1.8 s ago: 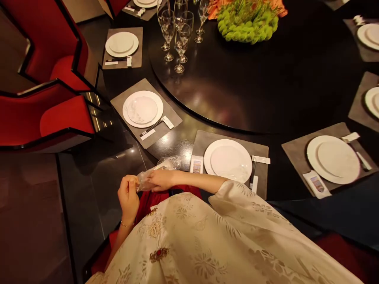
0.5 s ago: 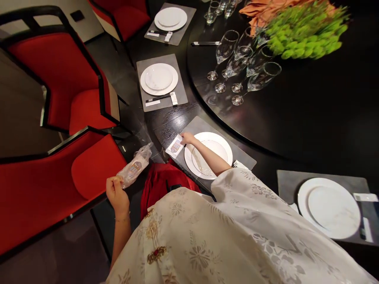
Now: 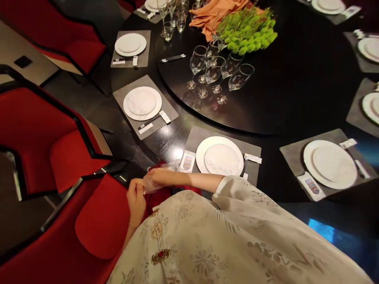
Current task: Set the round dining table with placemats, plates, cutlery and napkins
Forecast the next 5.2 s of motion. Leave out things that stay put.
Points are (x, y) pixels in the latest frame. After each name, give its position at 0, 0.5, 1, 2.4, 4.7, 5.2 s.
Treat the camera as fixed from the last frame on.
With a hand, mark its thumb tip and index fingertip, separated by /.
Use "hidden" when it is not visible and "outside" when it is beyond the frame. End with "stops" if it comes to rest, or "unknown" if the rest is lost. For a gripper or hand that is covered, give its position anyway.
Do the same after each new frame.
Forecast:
clear plastic bag of wet wipe packets: (154, 178) (161, 184) (231, 250) (118, 153) (285, 67) (258, 72)
white wet wipe packet: hidden hidden (302, 268) (143, 139) hidden hidden
left hand: (140, 182)/(144, 187) (155, 200)/(159, 202) outside (75, 138)/(81, 145) unknown

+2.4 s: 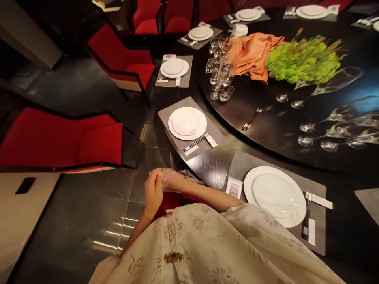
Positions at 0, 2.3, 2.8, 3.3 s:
clear plastic bag of wet wipe packets: (172, 178) (377, 107) (328, 105) (323, 71)
right hand: (160, 183)/(161, 179) outside (341, 91)/(370, 80) (361, 18)/(372, 6)

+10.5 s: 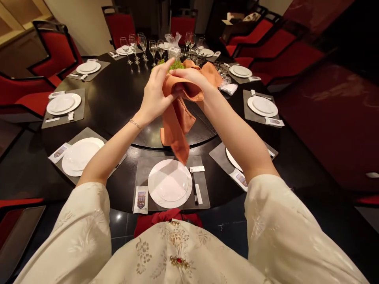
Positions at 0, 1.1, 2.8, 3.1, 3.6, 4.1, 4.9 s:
orange cloth napkin: (177, 114) (173, 109) (173, 117) (170, 119) (170, 114) (172, 117) (172, 113)
left hand: (179, 94)/(179, 64) (146, 102)/(145, 103) (142, 124)/(141, 126) (142, 125)/(140, 127) (159, 126)/(160, 121) (141, 130)/(142, 125) (150, 119)/(150, 116)

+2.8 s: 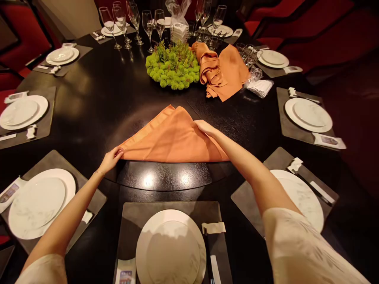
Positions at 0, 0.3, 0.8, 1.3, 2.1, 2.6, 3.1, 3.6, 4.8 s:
orange cloth napkin: (173, 140) (169, 138) (169, 134) (171, 138) (172, 133) (172, 132) (174, 131) (174, 133) (148, 121)
left hand: (124, 153)/(124, 153) (126, 151)/(125, 153) (152, 155)/(153, 145) (124, 161)/(126, 150) (138, 144)/(139, 137) (136, 150)/(134, 139) (132, 140)/(131, 132) (132, 141)/(136, 132) (153, 131)/(153, 129)
right hand: (192, 125)/(192, 132) (186, 124)/(187, 124) (171, 144)/(174, 132) (220, 160)/(218, 149) (210, 142)/(211, 136) (206, 146)/(208, 137) (215, 145)/(217, 136) (215, 145)/(217, 136) (120, 85)/(130, 101)

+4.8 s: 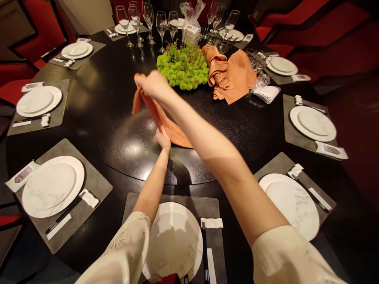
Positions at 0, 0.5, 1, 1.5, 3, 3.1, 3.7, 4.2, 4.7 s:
orange cloth napkin: (159, 117) (174, 86) (170, 116) (172, 142) (171, 142) (172, 141) (167, 141) stops
left hand: (162, 126)/(161, 125) (124, 130)/(126, 126) (110, 121)/(115, 114) (128, 155)/(133, 145) (204, 150)/(204, 152) (205, 149)/(203, 152) (193, 153)/(192, 150) (191, 153)/(188, 155) (186, 152)/(184, 155)
right hand: (138, 80)/(145, 96) (225, 46)/(228, 47) (223, 106)/(225, 114) (212, 153)/(213, 157) (202, 156)/(207, 154) (200, 156)/(205, 154) (195, 157)/(198, 155) (191, 155)/(192, 153) (185, 156)/(188, 153)

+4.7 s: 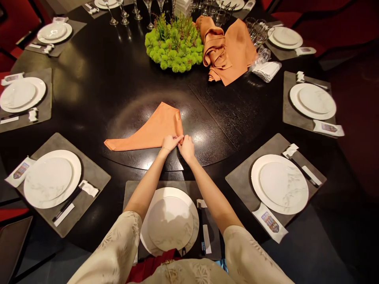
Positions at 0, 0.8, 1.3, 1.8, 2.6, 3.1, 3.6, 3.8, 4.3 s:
orange cloth napkin: (160, 128) (155, 130) (151, 130) (149, 130) (148, 129) (140, 129) (132, 126) (132, 127) (165, 131)
left hand: (181, 139)/(179, 142) (170, 140)/(167, 141) (164, 140)/(160, 143) (157, 138)/(155, 140) (151, 141)/(149, 141) (144, 141)/(138, 141) (132, 140)/(130, 142) (129, 141)/(129, 138) (165, 147)/(165, 150)
right hand: (180, 143)/(183, 140) (169, 143)/(173, 141) (162, 142)/(165, 140) (156, 143)/(161, 142) (150, 144)/(157, 142) (139, 144)/(146, 140) (128, 144)/(134, 140) (131, 140)/(138, 140) (164, 147)/(171, 146)

